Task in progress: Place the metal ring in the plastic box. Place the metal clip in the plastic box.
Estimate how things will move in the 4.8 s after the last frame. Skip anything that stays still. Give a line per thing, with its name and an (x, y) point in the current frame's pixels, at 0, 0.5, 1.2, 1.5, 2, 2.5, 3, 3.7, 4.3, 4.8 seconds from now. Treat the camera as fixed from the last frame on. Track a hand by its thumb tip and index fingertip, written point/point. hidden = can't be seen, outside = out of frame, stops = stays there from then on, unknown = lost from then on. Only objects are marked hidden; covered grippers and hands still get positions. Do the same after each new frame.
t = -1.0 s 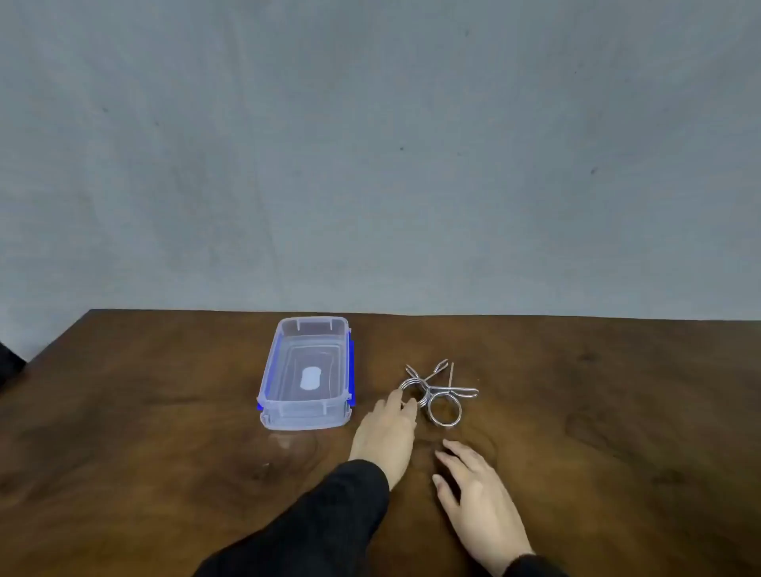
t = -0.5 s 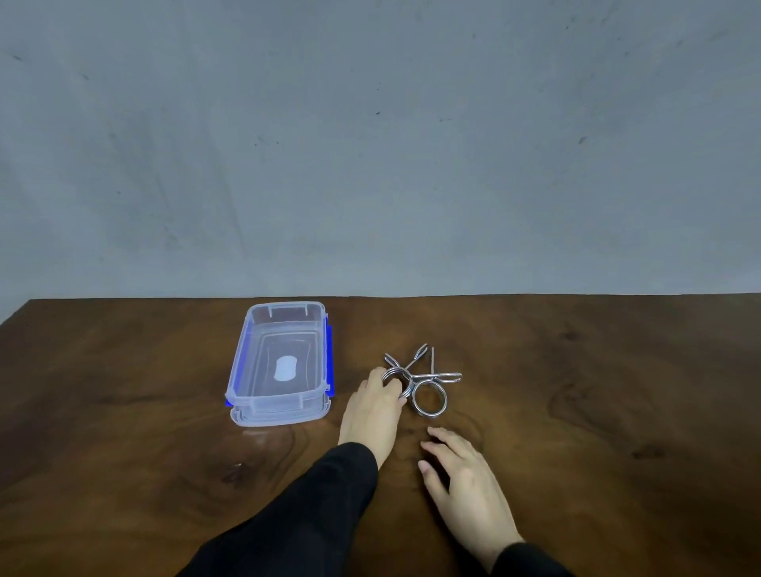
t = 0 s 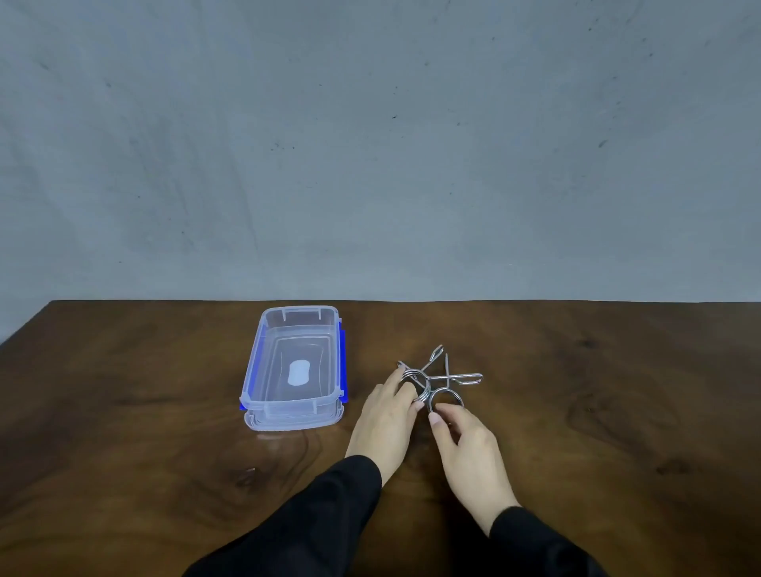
metal ring spring clip: (448, 387) (378, 341) (292, 359) (286, 375) (293, 373) stops
coiled metal spring clip: (419, 377) (409, 373) (390, 366) (390, 366) (390, 366) (438, 380) (370, 341) (281, 333) (290, 344) (298, 346)
left hand: (416, 396)/(415, 399) (371, 378)/(373, 373) (267, 394)/(251, 368) (269, 392)/(253, 367) (321, 404)/(323, 394) (404, 385)/(410, 375) (355, 341)/(354, 344) (272, 349)/(277, 350) (271, 355)/(273, 361) (255, 353)/(243, 344)
right hand: (433, 413)/(435, 399) (386, 354)/(375, 371) (328, 354)/(318, 355) (307, 367)/(307, 365) (396, 365)/(407, 357) (434, 402)/(441, 387) (385, 349)/(365, 328) (317, 359)/(322, 370) (318, 361)/(314, 355) (322, 339)/(344, 334)

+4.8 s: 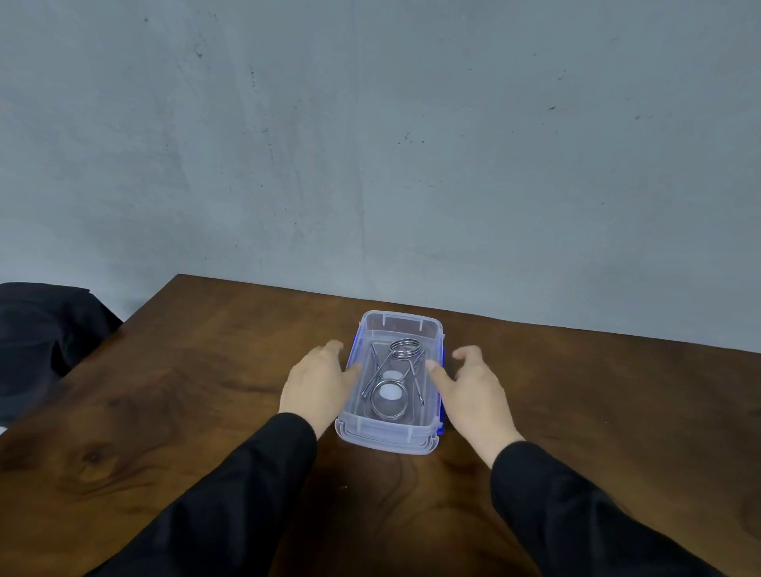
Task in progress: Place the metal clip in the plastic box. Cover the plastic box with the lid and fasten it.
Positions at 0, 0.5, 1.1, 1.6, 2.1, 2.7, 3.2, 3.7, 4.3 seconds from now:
metal ring spring clip: (390, 390) (414, 390) (551, 460) (551, 460) (551, 460) (551, 460) (551, 460) (551, 460) (549, 433)
coiled metal spring clip: (402, 360) (426, 356) (538, 406) (538, 406) (538, 406) (538, 406) (538, 406) (538, 406) (536, 384)
clear plastic box with blue latches: (394, 379) (422, 379) (570, 452) (638, 489) (638, 489) (638, 489) (638, 489) (645, 474) (623, 445)
clear plastic lid with label: (390, 391) (390, 391) (391, 388) (425, 355) (550, 390) (536, 421) (532, 419) (533, 420) (531, 402)
left hand: (357, 361)/(344, 348) (369, 367)/(360, 382) (450, 417)/(436, 416) (443, 377)/(444, 396) (497, 390)/(505, 369) (505, 427)/(503, 411) (497, 421)/(506, 404) (508, 427)/(501, 407) (513, 409)/(505, 382)
right hand: (431, 359)/(452, 354) (458, 380)/(448, 383) (588, 448)/(567, 462) (591, 420)/(585, 422) (606, 403)/(605, 375) (588, 432)/(588, 416) (581, 430)/(576, 410) (575, 436)/(578, 424) (574, 414)/(571, 401)

